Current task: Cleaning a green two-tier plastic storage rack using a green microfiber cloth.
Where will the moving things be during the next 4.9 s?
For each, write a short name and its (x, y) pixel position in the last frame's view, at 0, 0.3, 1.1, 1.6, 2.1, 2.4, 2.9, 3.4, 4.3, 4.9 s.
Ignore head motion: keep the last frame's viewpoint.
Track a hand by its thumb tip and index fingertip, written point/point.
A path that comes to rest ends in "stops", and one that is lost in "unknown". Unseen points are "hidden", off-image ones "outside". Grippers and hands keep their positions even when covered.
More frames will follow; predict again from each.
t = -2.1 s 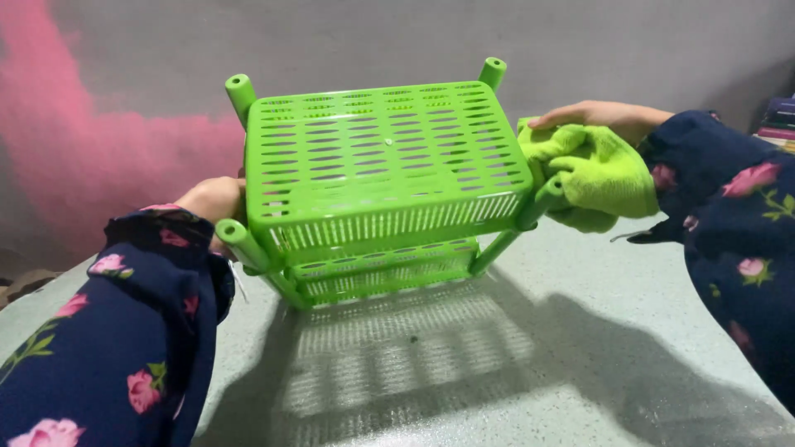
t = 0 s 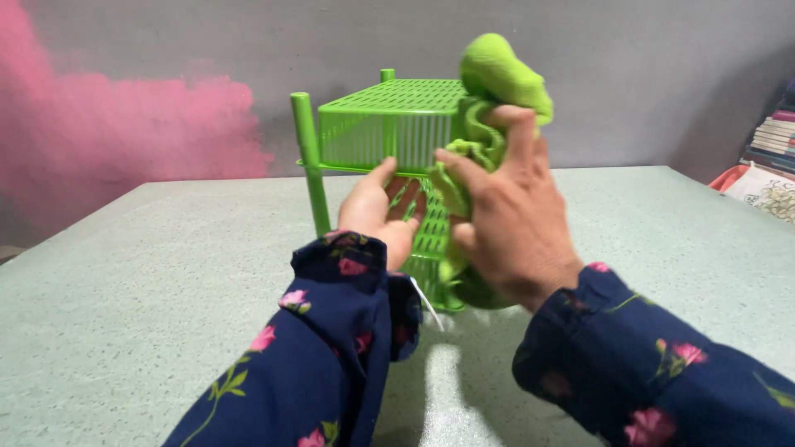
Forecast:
green two-tier plastic rack: (404, 180) (426, 183) (347, 174) (368, 177) (414, 186) (417, 186) (419, 178) (437, 196) (415, 179) (412, 178)
green microfiber cloth: (484, 143) (576, 128) (515, 151) (504, 155) (578, 133) (531, 170) (472, 193) (515, 217) (529, 193) (482, 309)
left hand: (385, 162)/(397, 162) (361, 199)/(322, 184) (426, 229)/(419, 208) (429, 226)/(424, 209) (345, 248)/(339, 219) (374, 251)/(367, 225) (421, 269)/(415, 231) (370, 231)/(346, 197) (443, 261)/(443, 237) (437, 292)/(452, 272)
right hand: (472, 220)/(447, 151) (547, 174)/(539, 135) (495, 153)/(489, 114) (477, 146)/(504, 119) (544, 139)/(585, 90) (518, 163)/(523, 141) (446, 183)/(463, 149) (475, 189)/(491, 157) (509, 168)/(525, 146) (488, 305)/(470, 258)

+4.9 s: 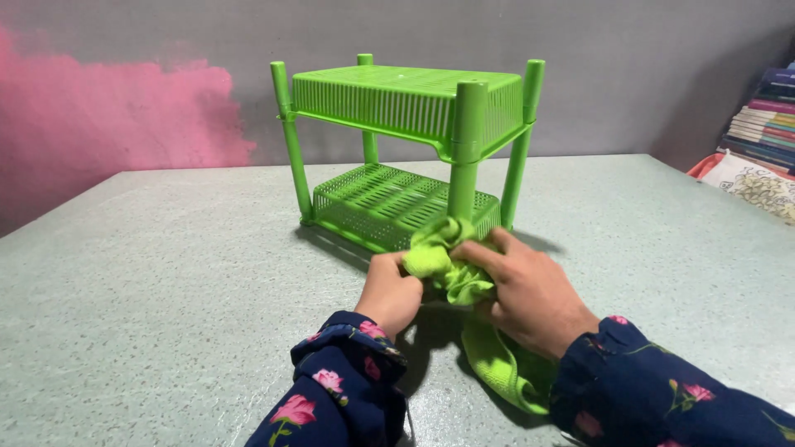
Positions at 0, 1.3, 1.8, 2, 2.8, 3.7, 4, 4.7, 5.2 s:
green two-tier plastic rack: (404, 161) (405, 173) (395, 180) (400, 176) (378, 170) (346, 170) (356, 171) (366, 166) (372, 172)
green microfiber cloth: (472, 292) (457, 265) (523, 222) (484, 244) (449, 286) (561, 181) (524, 267) (442, 320) (534, 226)
left hand: (429, 276)/(444, 256) (370, 233)/(344, 227) (346, 237)/(321, 230) (343, 237)/(322, 226) (419, 185)/(380, 180) (242, 190)/(203, 182) (248, 215)/(207, 197) (422, 234)/(386, 226) (395, 274)/(384, 254)
right hand: (478, 288)/(461, 241) (459, 219)/(449, 208) (507, 190)/(494, 173) (463, 212)/(450, 203) (423, 227)/(419, 230) (554, 155)/(536, 170) (491, 226)/(478, 218) (422, 254)/(418, 230) (535, 179)/(522, 188)

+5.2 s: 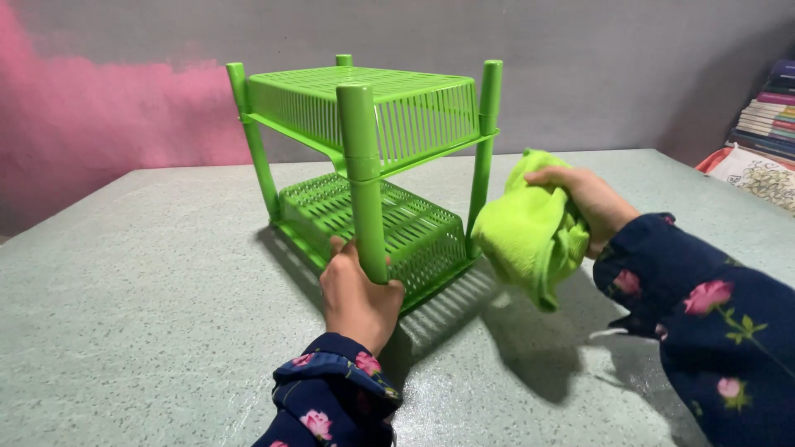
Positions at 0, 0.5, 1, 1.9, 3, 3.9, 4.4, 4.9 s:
green two-tier plastic rack: (366, 174) (402, 189) (424, 173) (445, 181) (445, 179) (440, 172) (447, 195) (447, 175)
green microfiber cloth: (532, 226) (531, 308) (459, 342) (445, 236) (434, 337) (459, 273) (544, 290) (529, 293)
left hand: (391, 277)/(380, 257) (344, 274)/(320, 236) (440, 270)/(413, 233) (380, 271)/(356, 238) (375, 289)/(355, 242) (414, 287)/(399, 267) (368, 273)/(319, 247) (432, 292)/(415, 262)
right hand: (532, 178)/(519, 187) (487, 260)/(469, 220) (417, 286)/(419, 248) (445, 221)/(430, 201) (435, 316)/(400, 279) (440, 237)/(439, 211) (514, 278)/(495, 243) (540, 266)/(522, 226)

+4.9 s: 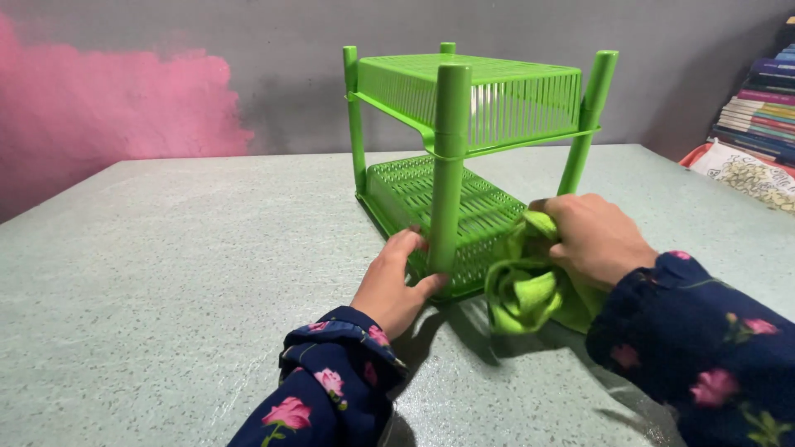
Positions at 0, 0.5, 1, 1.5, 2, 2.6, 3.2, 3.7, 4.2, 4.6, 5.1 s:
green two-tier plastic rack: (460, 164) (434, 155) (439, 158) (441, 159) (459, 163) (484, 163) (473, 176) (456, 164) (446, 155) (441, 120) (480, 190)
green microfiber cloth: (537, 283) (511, 312) (551, 281) (610, 263) (492, 307) (494, 295) (566, 283) (527, 315) (477, 331) (498, 262) (712, 198)
left hand: (442, 280)/(425, 250) (437, 277)/(426, 262) (378, 247)/(331, 213) (347, 248)/(324, 224) (397, 273)/(378, 245) (458, 289)/(456, 278) (401, 263)/(384, 245) (431, 274)/(422, 249) (432, 244)/(419, 238) (459, 184)/(436, 185) (334, 191)/(282, 182)
right hand: (549, 256)/(531, 217) (483, 270)/(475, 256) (520, 246)/(513, 227) (599, 230)/(597, 221) (490, 271)/(469, 237) (480, 245)/(468, 228) (543, 250)/(533, 230) (514, 257)/(521, 228) (436, 233)/(455, 228) (477, 144)/(481, 176) (612, 113)/(594, 144)

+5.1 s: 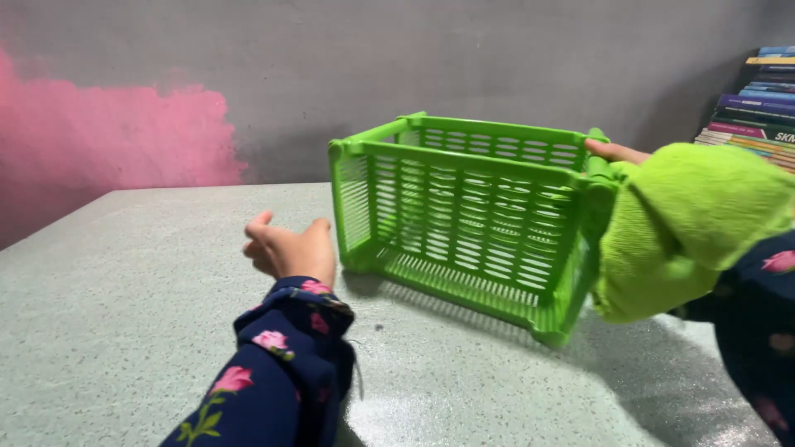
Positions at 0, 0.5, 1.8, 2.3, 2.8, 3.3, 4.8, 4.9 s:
green two-tier plastic rack: (466, 217) (465, 223) (473, 210) (477, 209) (473, 197) (465, 205) (415, 157) (401, 177)
green microfiber cloth: (683, 223) (633, 282) (505, 243) (511, 288) (470, 267) (521, 278) (470, 236) (486, 189)
left hand: (324, 222)/(272, 215) (349, 269)/(324, 245) (382, 298)/(379, 278) (397, 301)/(377, 278) (409, 314)/(401, 273) (413, 309)/(402, 285) (318, 108)/(298, 123) (306, 97)/(300, 125)
right hand: (586, 143)/(571, 173) (676, 171)/(701, 184) (514, 247)/(526, 194) (502, 277)/(508, 242) (433, 276)/(420, 259) (526, 264)/(530, 248) (469, 181)/(429, 143) (495, 166)/(463, 118)

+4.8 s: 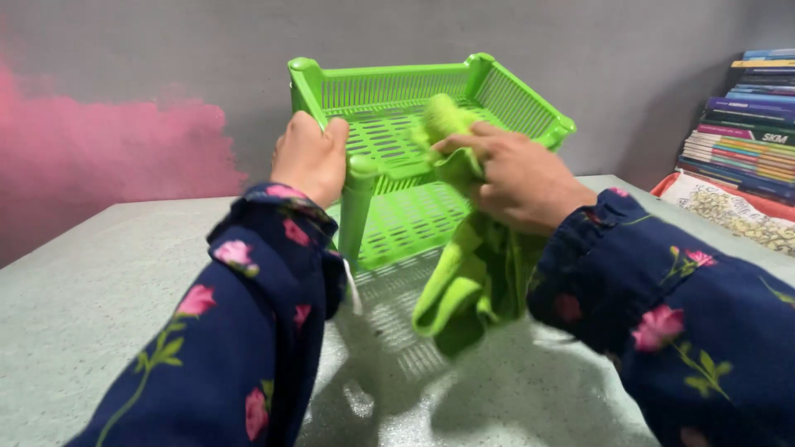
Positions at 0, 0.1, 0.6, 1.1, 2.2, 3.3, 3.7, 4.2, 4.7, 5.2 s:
green two-tier plastic rack: (422, 168) (409, 186) (409, 209) (410, 208) (444, 217) (431, 204) (459, 207) (485, 195) (484, 219) (489, 199)
green microfiber cloth: (475, 242) (490, 199) (591, 179) (537, 307) (553, 343) (518, 327) (584, 288) (449, 280) (531, 272) (535, 268)
left hand: (334, 123)/(315, 137) (322, 112)/(317, 138) (265, 119)/(292, 162) (344, 250)/(320, 216) (378, 264)/(370, 251) (397, 266)/(376, 244) (380, 268)/(364, 251) (426, 302)/(424, 266) (464, 329)/(443, 280) (469, 329)/(438, 288)
right hand: (473, 190)/(436, 155) (498, 177)/(467, 132) (609, 165)/(605, 162) (534, 245)/(550, 233) (512, 288)/(496, 253) (518, 263)/(512, 250) (577, 242)/(569, 227) (441, 207)/(440, 199) (484, 226)/(485, 214) (461, 240)/(455, 212)

